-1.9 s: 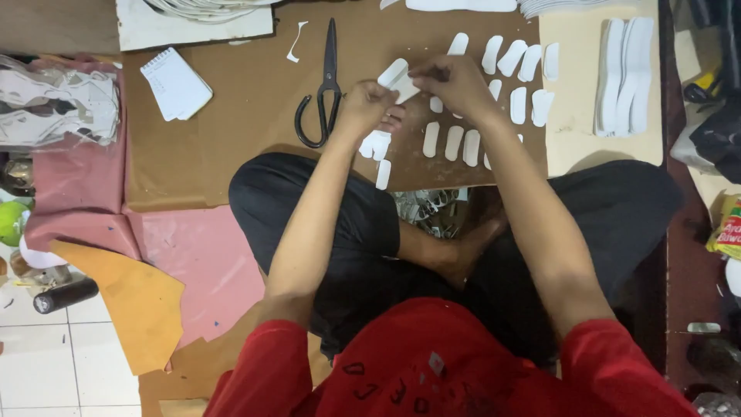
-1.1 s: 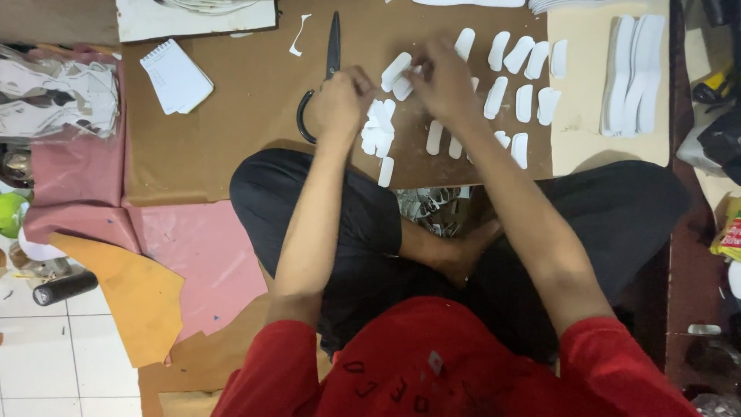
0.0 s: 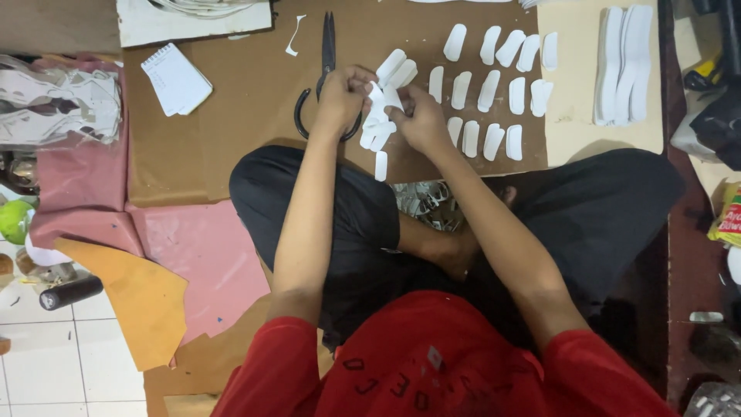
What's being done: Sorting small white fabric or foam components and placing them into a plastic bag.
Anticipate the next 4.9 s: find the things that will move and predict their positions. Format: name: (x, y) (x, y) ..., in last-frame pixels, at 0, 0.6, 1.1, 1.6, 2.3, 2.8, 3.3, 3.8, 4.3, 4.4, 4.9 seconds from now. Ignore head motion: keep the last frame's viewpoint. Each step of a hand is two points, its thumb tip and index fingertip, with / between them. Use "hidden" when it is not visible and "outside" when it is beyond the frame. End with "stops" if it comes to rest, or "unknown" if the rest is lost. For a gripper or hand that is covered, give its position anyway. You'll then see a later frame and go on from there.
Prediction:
small white oblong piece: (377, 98) (384, 97) (366, 67) (378, 63) (385, 63) (386, 61) (363, 55) (344, 49) (353, 46) (360, 47) (376, 50)
small white oblong piece: hidden hidden (418, 70) (416, 77) (429, 76) (426, 75) (410, 45) (390, 50) hidden hidden hidden
left hand: (363, 88)/(375, 83) (380, 106)/(379, 101) (363, 66)/(365, 65) (374, 63)/(375, 60) (381, 60)/(386, 57) (382, 57)/(384, 55) (360, 52)/(363, 53) (342, 44)/(342, 39) (345, 41)/(362, 37) (352, 43)/(366, 43) (377, 53)/(379, 50)
right hand: (392, 113)/(397, 100) (400, 98)/(403, 98) (419, 81)/(424, 90) (406, 84)/(407, 95) (420, 84)/(419, 92) (419, 83)/(423, 93) (410, 55)/(415, 29) (396, 55)/(396, 34) (393, 59)/(385, 48) (385, 60)/(389, 49) (378, 43)/(380, 26)

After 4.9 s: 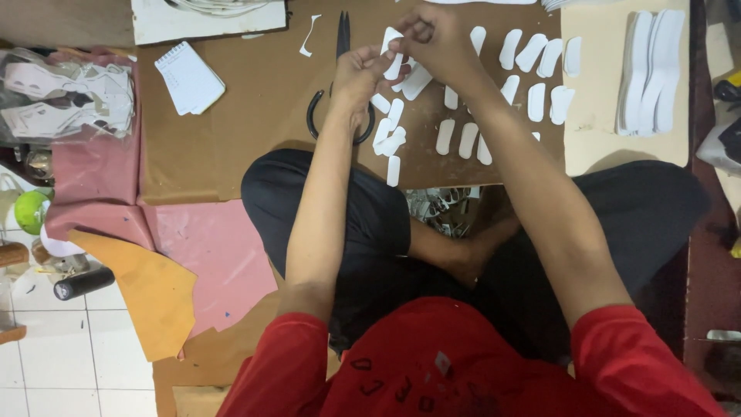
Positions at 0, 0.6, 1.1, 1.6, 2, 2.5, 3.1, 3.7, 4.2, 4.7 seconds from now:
small white oblong piece: (391, 52) (379, 42) (374, 42) (361, 44) (371, 48) (396, 64) (386, 52) (401, 73) (412, 89) hidden
small white oblong piece: hidden (400, 46) (393, 43) (382, 40) (390, 47) (403, 56) (422, 69) hidden hidden hidden
small white oblong piece: hidden hidden (410, 42) (421, 56) (414, 110) stops
left hand: (392, 55)/(394, 52) (388, 60)/(384, 49) (386, 55)/(386, 53) (374, 50)/(374, 50) (383, 58)/(383, 58) (405, 81)/(405, 79) (375, 49)/(376, 76) (396, 54)/(425, 55) (413, 66)/(425, 89) (377, 98)/(381, 85)
right hand: (393, 46)/(396, 29) (408, 55)/(408, 22) (411, 51)/(416, 30) (426, 57)/(431, 40) (425, 104)/(432, 94) (445, 44)/(437, 53) (440, 67)/(436, 55) (413, 79)/(413, 82) (427, 73)/(423, 63) (426, 100)/(431, 99)

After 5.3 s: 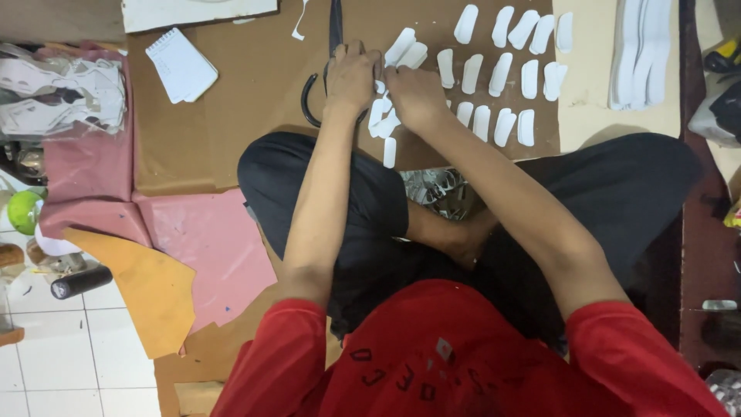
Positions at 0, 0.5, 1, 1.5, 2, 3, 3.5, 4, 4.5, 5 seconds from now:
bunch of white oblong pieces: hidden hidden hidden hidden hidden (380, 107) (364, 90) (397, 76) (413, 80) (410, 86)
left hand: (368, 82)/(372, 77) (382, 57)/(382, 56) (393, 66)/(398, 62) (407, 94)/(403, 87) (401, 100)/(401, 93) (371, 107)/(372, 101) (365, 85)/(362, 83) (391, 69)/(397, 67) (410, 82)/(402, 93) (396, 87)/(401, 83)
right hand: (396, 88)/(396, 79) (411, 65)/(411, 66) (407, 74)/(411, 82) (422, 84)/(420, 77) (425, 86)/(429, 83) (395, 120)/(390, 112) (401, 115)/(398, 111) (407, 88)/(408, 78) (415, 83)/(419, 48) (422, 95)/(419, 81)

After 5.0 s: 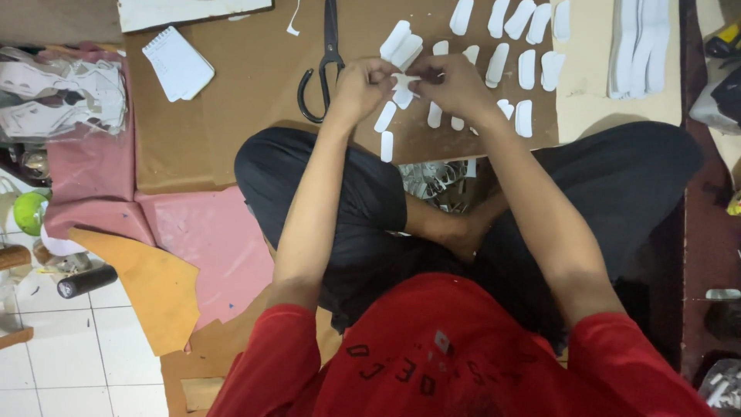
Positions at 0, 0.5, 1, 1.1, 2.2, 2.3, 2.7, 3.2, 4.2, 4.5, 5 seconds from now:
bunch of white oblong pieces: (404, 81) (436, 79) (442, 74) (442, 74) (413, 57) (413, 53) (409, 48) (390, 60) (366, 50) (382, 57) (411, 49)
small white oblong piece: (387, 146) (387, 146) (387, 146) (387, 146) (387, 146) (387, 146) (387, 146) (387, 146) (387, 146) (413, 76) (437, 41)
small white oblong piece: (386, 116) (386, 116) (386, 116) (386, 116) (386, 116) (386, 116) (386, 116) (386, 116) (377, 140) hidden hidden
left hand: (390, 82)/(395, 78) (406, 92)/(391, 88) (407, 104)/(404, 82) (407, 103)/(401, 84) (418, 75)/(420, 52) (416, 67)/(422, 51) (398, 52)/(404, 49) (383, 56)/(387, 55) (356, 40)/(371, 45) (375, 48)/(388, 51) (405, 57)/(411, 38)
right hand: (416, 89)/(413, 75) (438, 78)/(442, 75) (446, 77)/(454, 64) (446, 77)/(455, 64) (423, 62)/(432, 71) (423, 64)/(427, 61) (422, 56)/(426, 54) (416, 88)/(412, 86) (386, 149)/(387, 131) (429, 77)/(429, 71) (449, 61)/(452, 61)

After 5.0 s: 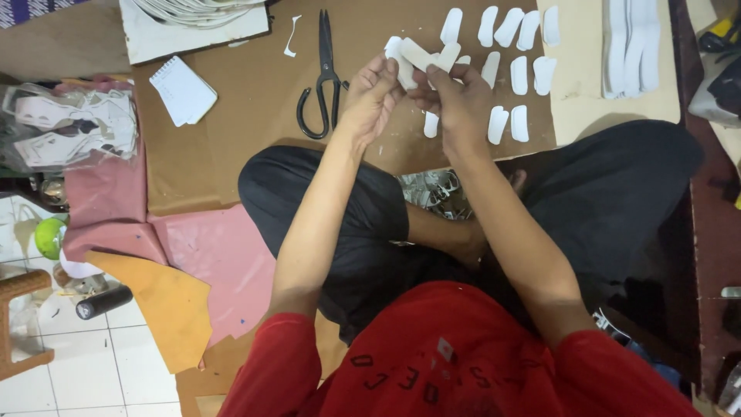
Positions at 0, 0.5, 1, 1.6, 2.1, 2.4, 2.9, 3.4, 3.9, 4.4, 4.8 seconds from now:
bunch of white oblong pieces: (399, 63) (393, 59) (411, 79) (417, 106) (417, 77) (408, 83) (403, 76) (411, 79) (435, 51) outside outside
left hand: (393, 70)/(399, 52) (386, 60)/(399, 42) (402, 79)/(415, 70) (412, 93)/(429, 82) (405, 86)/(410, 59) (393, 89)/(396, 50) (404, 83)/(398, 47) (417, 94)/(418, 67) (415, 59)/(413, 35) outside outside
right hand: (435, 72)/(439, 72) (418, 83)/(420, 89) (411, 87)/(419, 101) (432, 104)/(423, 80) (428, 88)/(431, 67) (412, 95)/(411, 74) (417, 87)/(410, 74) (423, 79)/(416, 79) (457, 52)/(456, 41) outside outside

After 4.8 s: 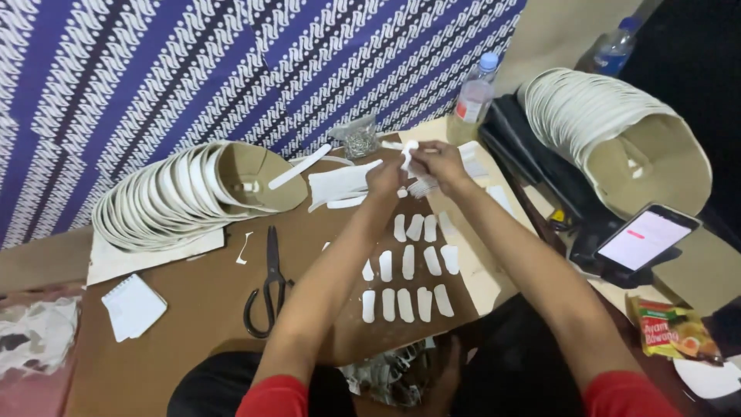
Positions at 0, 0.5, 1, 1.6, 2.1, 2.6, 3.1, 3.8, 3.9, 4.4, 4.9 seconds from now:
small stack of white oblong pieces: (338, 239) (338, 239) (338, 239) (338, 239) (338, 239) (338, 239) (338, 239) (320, 250) (319, 247) (310, 249) (374, 224)
small stack of white oblong pieces: (347, 243) (347, 243) (347, 243) (347, 243) (347, 243) (347, 243) (347, 243) (347, 243) (347, 243) (340, 257) (319, 254)
bunch of white oblong pieces: (409, 155) (414, 125) (414, 121) (415, 116) (421, 119) (413, 133) hidden hidden hidden (399, 144) (399, 144)
left hand: (401, 155)/(398, 163) (403, 118)/(402, 119) (394, 127)/(396, 125) (405, 114)/(399, 111) (413, 125)/(410, 125) (387, 122)/(386, 126) (320, 211)/(321, 207) (324, 248)/(326, 239) (324, 248)/(326, 239) (332, 239)/(333, 234) (377, 205)/(380, 217)
right hand: (411, 149)/(419, 145) (419, 122)/(420, 118) (418, 120)/(420, 119) (422, 112)/(421, 114) (425, 121)/(425, 116) (426, 124)/(426, 123) (367, 218)/(363, 209) (338, 249)/(345, 238) (337, 248)/(346, 238) (348, 257)/(358, 247) (386, 210)/(389, 195)

